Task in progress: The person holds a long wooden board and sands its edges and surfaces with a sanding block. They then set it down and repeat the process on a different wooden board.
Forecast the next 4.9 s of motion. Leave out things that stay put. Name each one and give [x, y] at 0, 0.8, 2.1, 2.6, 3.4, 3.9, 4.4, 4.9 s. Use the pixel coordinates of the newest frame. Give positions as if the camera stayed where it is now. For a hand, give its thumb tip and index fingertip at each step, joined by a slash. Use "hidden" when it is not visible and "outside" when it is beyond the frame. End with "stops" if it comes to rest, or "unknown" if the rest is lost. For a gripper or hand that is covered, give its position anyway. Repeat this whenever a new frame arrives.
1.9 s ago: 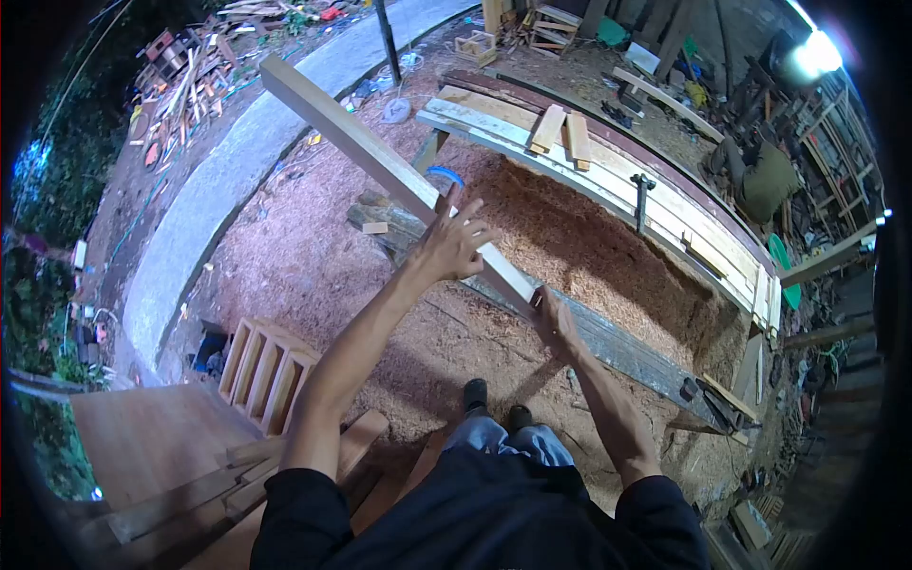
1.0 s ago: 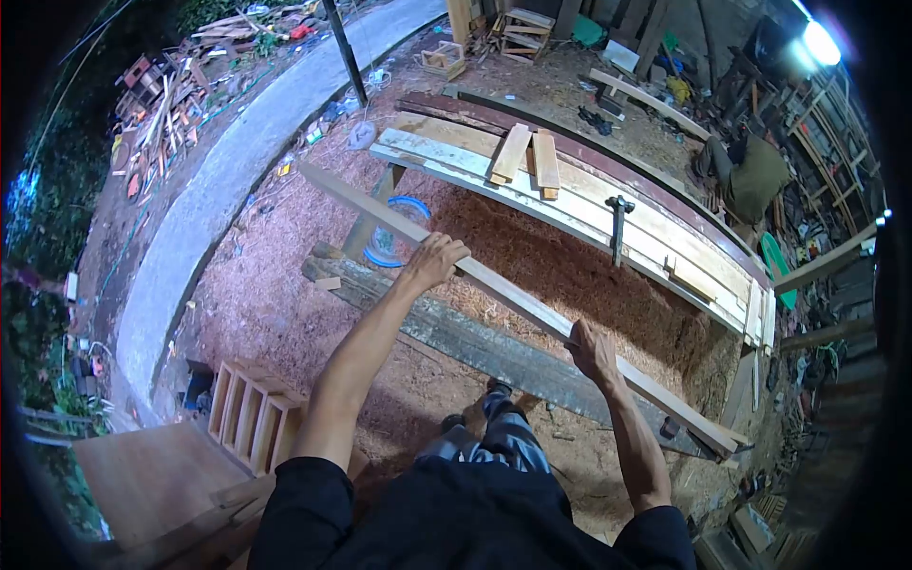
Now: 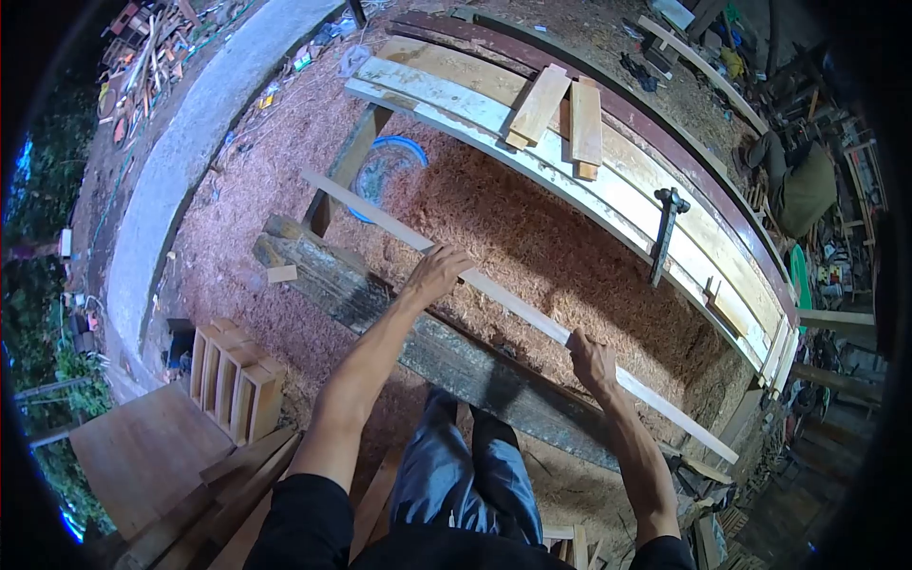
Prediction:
long grooved wooden board: [513, 304] [548, 332] [670, 423] [692, 427] [686, 421] [669, 438] [624, 452] [592, 448]
left hand: [453, 264]/[469, 261] [468, 290]/[489, 281] [626, 402]/[638, 395] [665, 416]/[672, 412] [671, 414]/[675, 412] [644, 435]/[653, 430] [574, 437]/[593, 431] [553, 438]/[564, 424]
right hand: [575, 349]/[578, 339] [566, 351]/[565, 318] [690, 432]/[694, 425] [703, 436]/[705, 428] [702, 436]/[707, 424] [699, 451]/[706, 445] [657, 469]/[661, 463] [623, 467]/[632, 460]

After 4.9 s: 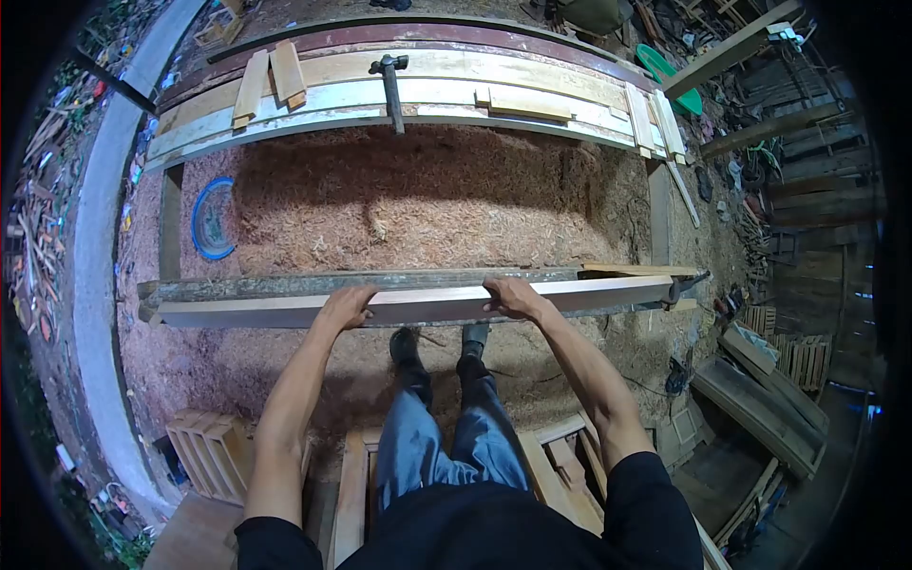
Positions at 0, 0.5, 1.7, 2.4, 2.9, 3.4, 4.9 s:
long grooved wooden board: [425, 304] [417, 304] [389, 300] [366, 296] [335, 306] [260, 309] [184, 302]
left hand: [371, 313]/[373, 294] [373, 309]/[379, 285] [339, 314]/[351, 287] [315, 307]/[322, 295] [287, 317]/[289, 294] [273, 327]/[254, 312] [293, 410]/[298, 403]
right hand: [487, 306]/[493, 293] [481, 297]/[478, 279] [483, 308]/[462, 271] [460, 301]/[457, 290] [426, 306]/[422, 293] [336, 315]/[325, 301] [268, 379]/[265, 376]

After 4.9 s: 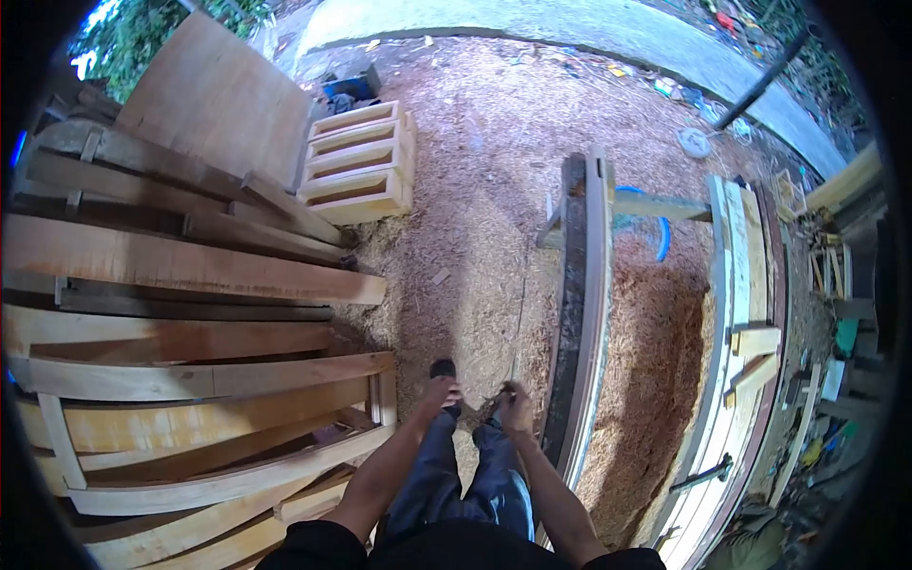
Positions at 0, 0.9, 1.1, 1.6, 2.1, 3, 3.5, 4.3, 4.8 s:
long grooved wooden board: [593, 342] [593, 342] [593, 342] [593, 342] [593, 342] [597, 271] [596, 264] [594, 293] [571, 452]
small wooden block: [440, 276] [440, 277] [440, 276] [511, 251] [580, 196] [578, 194] [580, 193] [586, 182] hidden
left hand: [451, 377]/[456, 379] [435, 282]/[433, 283] [435, 280]/[435, 279] [503, 244]/[508, 232] [575, 208]/[579, 193] [578, 185]/[585, 152] [577, 190]/[587, 166] [592, 265]/[610, 267] [572, 405]/[591, 409]
right hand: [503, 393]/[504, 384] [445, 273]/[446, 264] [446, 274]/[451, 269] [517, 260]/[520, 252] [577, 215]/[586, 196] [570, 211]/[583, 200] [574, 216]/[586, 206] [595, 327]/[608, 324] [538, 505]/[563, 499]

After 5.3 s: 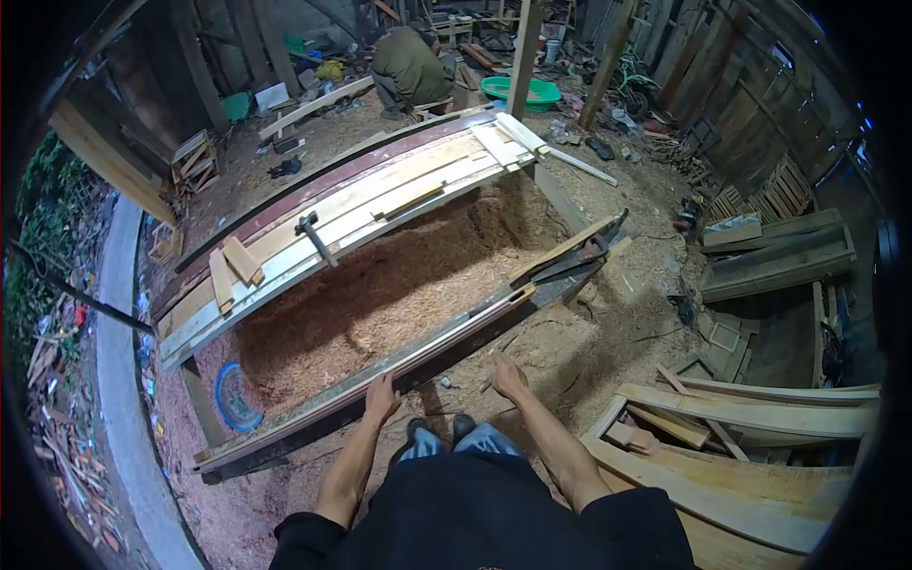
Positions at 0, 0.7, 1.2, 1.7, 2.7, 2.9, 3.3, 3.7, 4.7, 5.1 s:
long grooved wooden board: [392, 373] [404, 370] [404, 370] [404, 370] [407, 359] [414, 358] [414, 362] [398, 371] [399, 380] [395, 382]
dark sanding block: hidden [479, 308] [480, 313] [477, 312] [511, 284] [508, 285] [501, 288] [497, 292] [489, 309] [482, 309]
left hand: [398, 391]/[390, 370] [460, 317]/[458, 320] [477, 314]/[469, 315] [469, 313]/[465, 312] [500, 315]/[490, 307] [471, 313]/[449, 314] [465, 322]/[449, 342] [464, 327]/[446, 347] [403, 367]/[392, 382] [404, 369]/[391, 381]
right hand: [495, 370]/[495, 352] [498, 292]/[496, 291] [486, 310]/[482, 303] [486, 314]/[479, 307] [513, 277]/[508, 279] [509, 280]/[504, 281] [503, 284]/[494, 286] [500, 288]/[490, 283] [494, 309]/[474, 304] [490, 313]/[472, 313]

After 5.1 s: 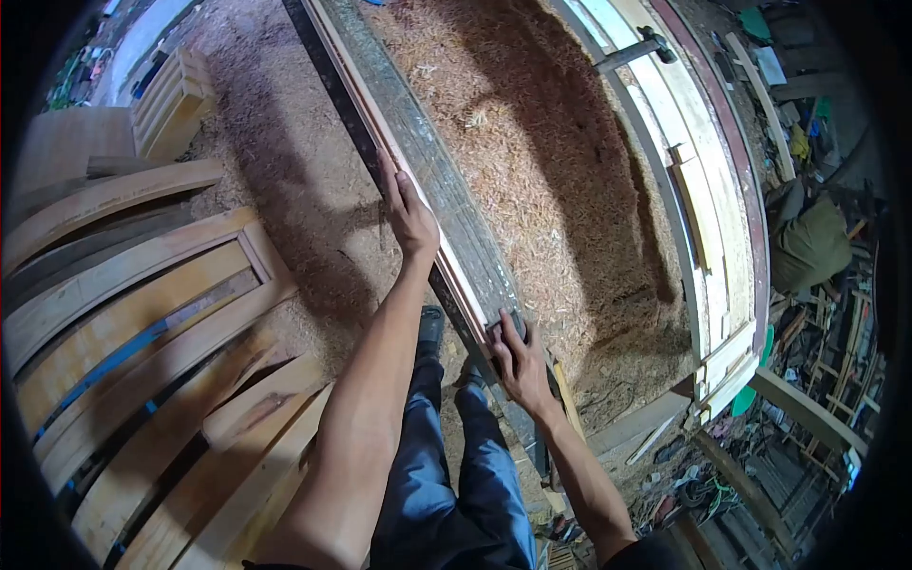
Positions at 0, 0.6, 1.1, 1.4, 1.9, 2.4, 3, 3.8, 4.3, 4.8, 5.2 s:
dark sanding block: [509, 328] [497, 315] [495, 315] [530, 317] [508, 320] [492, 321] [503, 344] [497, 334] [503, 337] [497, 329] [505, 346]
right hand: [498, 341]/[503, 307] [491, 323]/[509, 281] [507, 321]/[511, 290] [559, 306]/[511, 300] [502, 328]/[507, 315] [490, 329]/[501, 319] [496, 355]/[500, 331] [493, 346]/[502, 325] [500, 348]/[507, 330] [491, 338]/[500, 322] [495, 344]/[502, 328]

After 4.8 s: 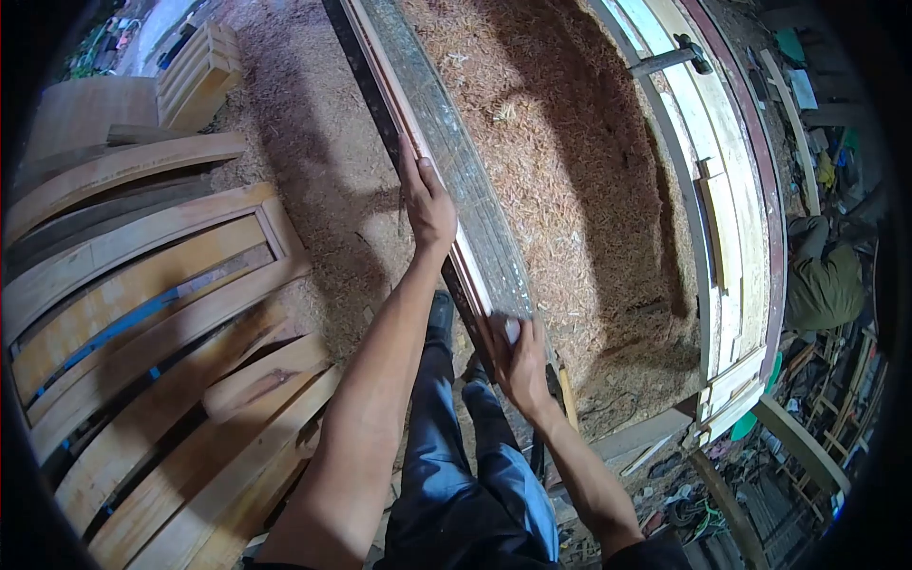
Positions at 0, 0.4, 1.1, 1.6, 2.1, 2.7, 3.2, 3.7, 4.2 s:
long grooved wooden board: [420, 150] [420, 155] [399, 113] [413, 138] [403, 119] [401, 109] [399, 109] [386, 88] hidden
dark sanding block: [506, 329] [512, 347] [491, 292] [511, 343] [507, 333] [501, 312] [497, 305] [488, 275] [421, 119]
left hand: [422, 158]/[401, 135] [422, 161]/[405, 138] [390, 91]/[376, 76] [393, 93]/[375, 76] [391, 92]/[376, 77] [391, 90]/[375, 75] [391, 92]/[378, 77] [377, 60]/[363, 49] unknown
right hand: [499, 338]/[510, 322] [502, 344]/[512, 328] [482, 300]/[490, 276] [495, 350]/[506, 330] [496, 337]/[506, 313] [491, 322]/[496, 301] [490, 311]/[493, 285] [481, 280]/[486, 255] [422, 136]/[432, 113]

